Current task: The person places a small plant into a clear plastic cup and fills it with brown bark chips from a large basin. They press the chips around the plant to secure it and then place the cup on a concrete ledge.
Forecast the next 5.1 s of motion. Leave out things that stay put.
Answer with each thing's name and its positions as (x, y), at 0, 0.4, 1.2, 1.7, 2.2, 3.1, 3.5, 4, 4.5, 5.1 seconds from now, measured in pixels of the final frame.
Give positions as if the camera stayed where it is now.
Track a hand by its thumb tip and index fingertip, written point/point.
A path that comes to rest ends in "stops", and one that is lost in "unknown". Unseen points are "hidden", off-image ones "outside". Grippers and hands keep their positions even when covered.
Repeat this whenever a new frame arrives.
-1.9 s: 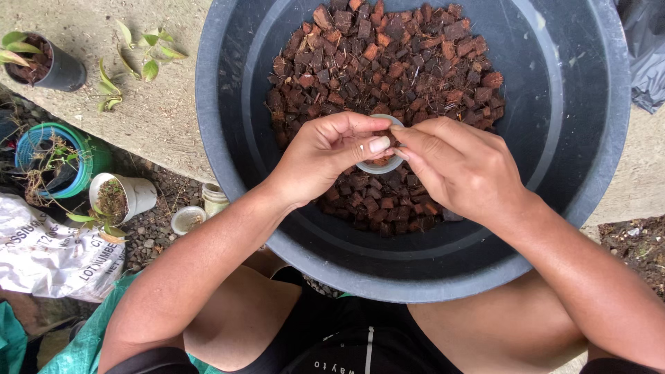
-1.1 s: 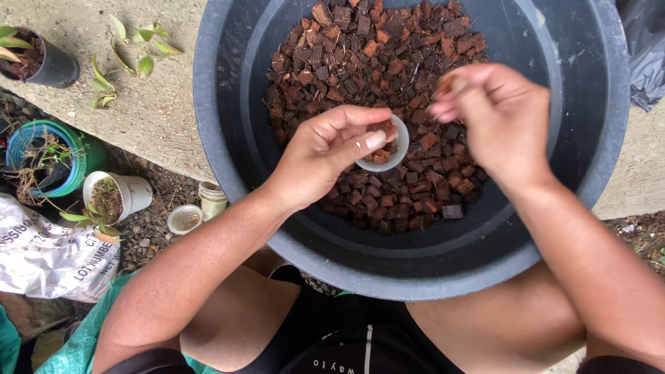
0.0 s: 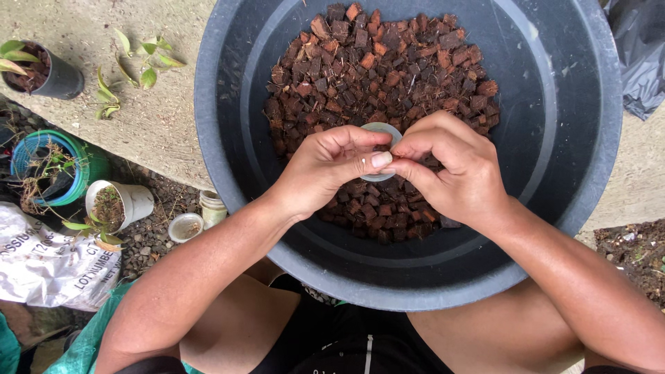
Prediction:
reddish-brown bark chip: (393, 156) (388, 155) (379, 153) hidden hidden hidden hidden hidden hidden hidden
dark brown bark chip: hidden hidden hidden hidden hidden (385, 166) (392, 170) (394, 174) (392, 162) (400, 154)
left hand: (377, 158)/(387, 141) (378, 150)/(386, 134) (366, 136)/(376, 140) (376, 162)/(381, 158) (377, 153)/(381, 155) (382, 175)/(380, 164) (385, 176)/(388, 165) (380, 175)/(388, 168) (370, 156)/(383, 155) (385, 163)/(389, 168)
right hand: (390, 161)/(401, 150) (381, 160)/(394, 146) (396, 150)/(400, 124) (392, 163)/(391, 151) (379, 150)/(394, 140) (389, 180)/(401, 156) (385, 183)/(402, 159) (389, 187)/(405, 164) (391, 169)/(389, 145) (400, 149)/(402, 141)

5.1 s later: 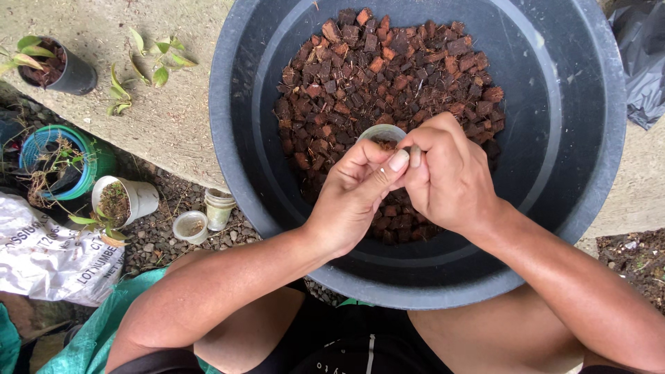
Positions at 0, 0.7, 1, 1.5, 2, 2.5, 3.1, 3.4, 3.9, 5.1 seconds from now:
dark brown bark chip: (408, 153) (427, 140) hidden hidden hidden (407, 103) hidden hidden hidden hidden
left hand: (393, 161)/(397, 166) (402, 144)/(409, 140) (409, 124)/(414, 117) (409, 132)/(413, 118) (410, 118)/(405, 131) (414, 122)/(412, 80) (362, 140)/(377, 120) (365, 142)/(379, 133) (366, 136)/(386, 121) (211, 261)/(205, 242)
right hand: (408, 147)/(410, 140) (419, 139)/(424, 120) (426, 128)/(434, 113) (425, 115)/(427, 113) (420, 110)/(429, 111) (461, 80)/(463, 79) (394, 162)/(372, 157) (391, 157)/(395, 144) (405, 151)/(398, 144) (191, 159)/(194, 141)

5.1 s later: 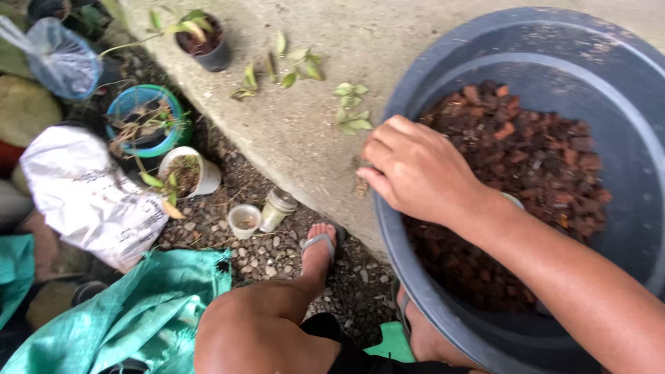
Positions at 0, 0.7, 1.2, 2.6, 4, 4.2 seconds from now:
clear plastic cup: (507, 205) (507, 205) (507, 205) (507, 205) (517, 218) (565, 260)
small green plant cutting: (355, 123) (355, 123) (355, 123) (498, 255) (585, 215) (608, 243)
left hand: (317, 269)/(310, 248) (333, 127)/(334, 110) (335, 124)/(336, 118) (493, 271)/(502, 267) (500, 248)/(541, 188) (540, 298)/(608, 206)
right hand: (360, 174)/(368, 160) (334, 120)/(347, 93) (327, 118)/(344, 100) (565, 303)/(550, 275) (639, 253)/(645, 229) outside

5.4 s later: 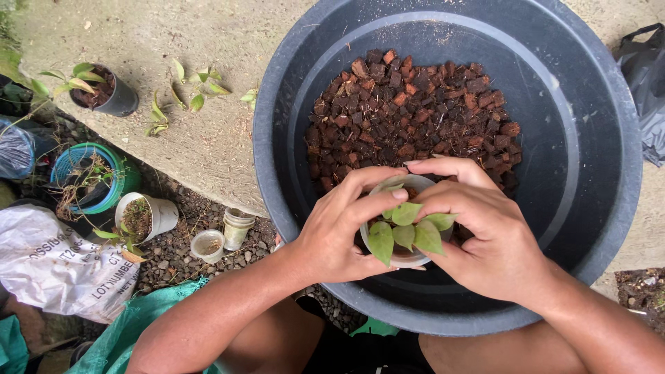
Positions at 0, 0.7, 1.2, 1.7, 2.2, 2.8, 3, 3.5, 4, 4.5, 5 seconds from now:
clear plastic cup: (405, 221) (399, 220) (398, 216) (397, 213) (390, 205) (379, 197) (372, 194) (375, 204) (368, 183) (381, 210) (386, 221)
small green plant cutting: (405, 226) (400, 228) (400, 220) (396, 217) (391, 213) (383, 204) (377, 201) (384, 212) (375, 186) (388, 221) (394, 234)
left hand: (414, 265)/(402, 190) (408, 260)/(407, 194) (407, 257)/(421, 203) (403, 249)/(410, 186) (398, 248)/(394, 190) (385, 238)/(366, 180) (384, 234)/(357, 174) (388, 242)/(360, 183) (388, 222)/(349, 164) (388, 244)/(365, 189) (385, 254)/(378, 205)
right hand: (413, 234)/(416, 213) (406, 236)/(402, 206) (405, 229)/(401, 204) (406, 228)/(394, 202) (423, 231)/(406, 175) (404, 213)/(391, 200) (394, 219)/(377, 202) (404, 213)/(397, 179) (411, 212)/(398, 191) (400, 224)/(395, 207) (458, 187)/(452, 162)

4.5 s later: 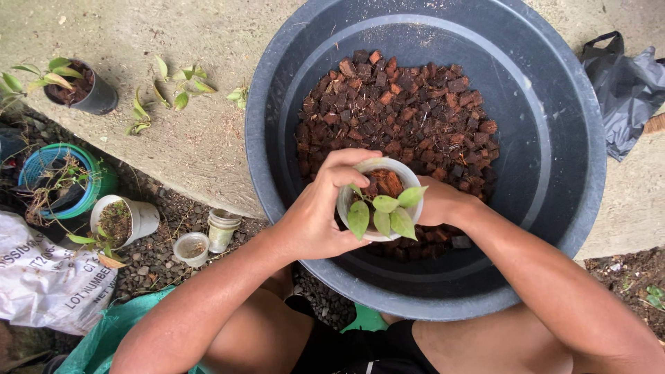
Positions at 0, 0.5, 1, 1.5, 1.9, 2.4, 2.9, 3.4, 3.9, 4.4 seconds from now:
clear plastic cup: (380, 199) (384, 211) (382, 209) (366, 195) (364, 191) (367, 183) (366, 185) (355, 176) (351, 171) (368, 179)
small green plant cutting: (384, 212) (390, 225) (388, 225) (371, 207) (371, 203) (370, 190) (364, 185) (360, 179) (358, 173) (373, 184)
left hand: (384, 234)/(363, 181) (381, 245)/(374, 196) (381, 245)/(371, 194) (370, 232)/(350, 179) (371, 228)/(350, 175) (372, 219)/(350, 165) (376, 221)/(370, 173) (373, 221)/(350, 165) (370, 210)/(345, 161) (382, 217)/(362, 166)
right hand: (391, 218)/(386, 203) (449, 178)/(443, 155) (435, 203)/(421, 154) (466, 230)/(482, 200) (460, 204)/(476, 188) (408, 205)/(395, 192) (403, 189)/(395, 179) (462, 236)/(462, 192) (467, 235)/(446, 212) (398, 218)/(382, 203)

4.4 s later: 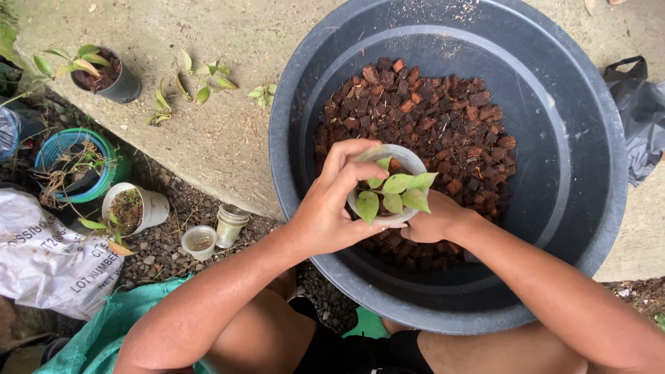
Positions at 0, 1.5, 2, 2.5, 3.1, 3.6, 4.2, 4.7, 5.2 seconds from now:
clear plastic cup: (388, 185) (386, 176) (376, 169) (381, 169) (385, 176) (380, 174) (385, 179) stops
small green plant cutting: (393, 191) (393, 181) (383, 171) (386, 170) (392, 181) (387, 177) (387, 174) (390, 175) (391, 179)
small dark bark chip: hidden hidden hidden hidden hidden (417, 208) (391, 205) (386, 201) (386, 204)
left hand: (398, 224)/(384, 172) (398, 217)/(381, 163) (393, 207)/(371, 156) (396, 206)/(376, 155) (398, 215)/(380, 164) (392, 213)/(374, 162) (396, 218)/(380, 167) (397, 215)/(380, 167) (399, 218)/(379, 158)
right hand: (405, 227)/(390, 211) (404, 217)/(391, 202) (414, 214)/(403, 190) (410, 215)/(399, 205) (400, 212)/(392, 201) (429, 218)/(423, 201) (404, 229)/(390, 198) (398, 231)/(396, 204) (448, 186)/(447, 172)

